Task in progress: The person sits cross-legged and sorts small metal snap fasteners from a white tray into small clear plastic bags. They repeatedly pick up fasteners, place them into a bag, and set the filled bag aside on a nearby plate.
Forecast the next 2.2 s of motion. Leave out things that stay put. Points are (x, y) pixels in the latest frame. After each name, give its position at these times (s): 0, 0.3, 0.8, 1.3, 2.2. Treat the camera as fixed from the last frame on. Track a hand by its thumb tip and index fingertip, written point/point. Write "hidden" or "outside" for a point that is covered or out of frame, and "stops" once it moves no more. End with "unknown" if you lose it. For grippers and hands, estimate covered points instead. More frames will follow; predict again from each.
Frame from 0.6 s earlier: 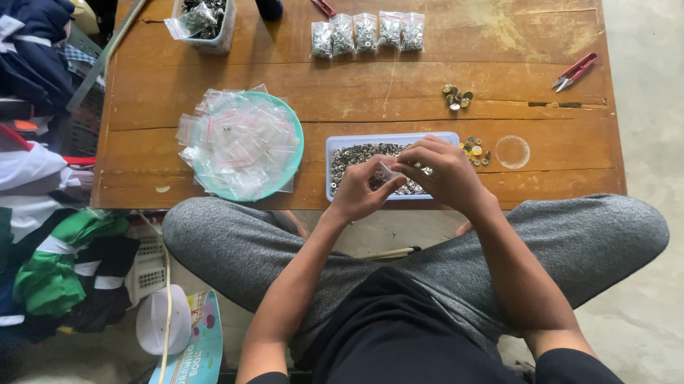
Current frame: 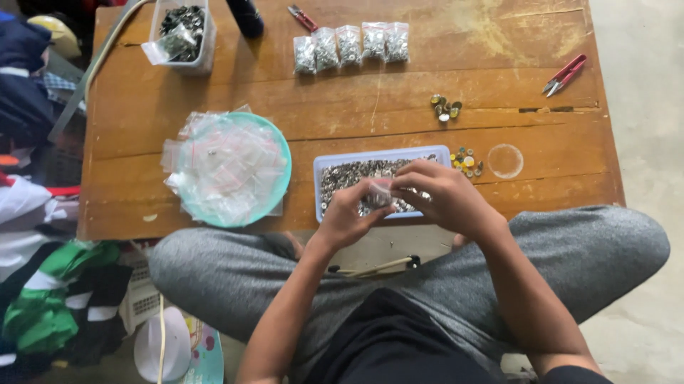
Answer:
small clear zip bag of fasteners: (376, 196) (377, 184) (377, 166) (383, 173) (399, 183)
pinch of metal snap fasteners: hidden hidden hidden (402, 167) (419, 174)
left hand: (395, 211)/(390, 187) (396, 201)/(384, 184) (402, 178)/(388, 169) (405, 182)/(391, 169) (411, 185)/(408, 172)
right hand: (398, 192)/(389, 186) (412, 180)/(408, 164) (421, 189)/(412, 186) (402, 174)/(406, 172) (422, 180)/(418, 175)

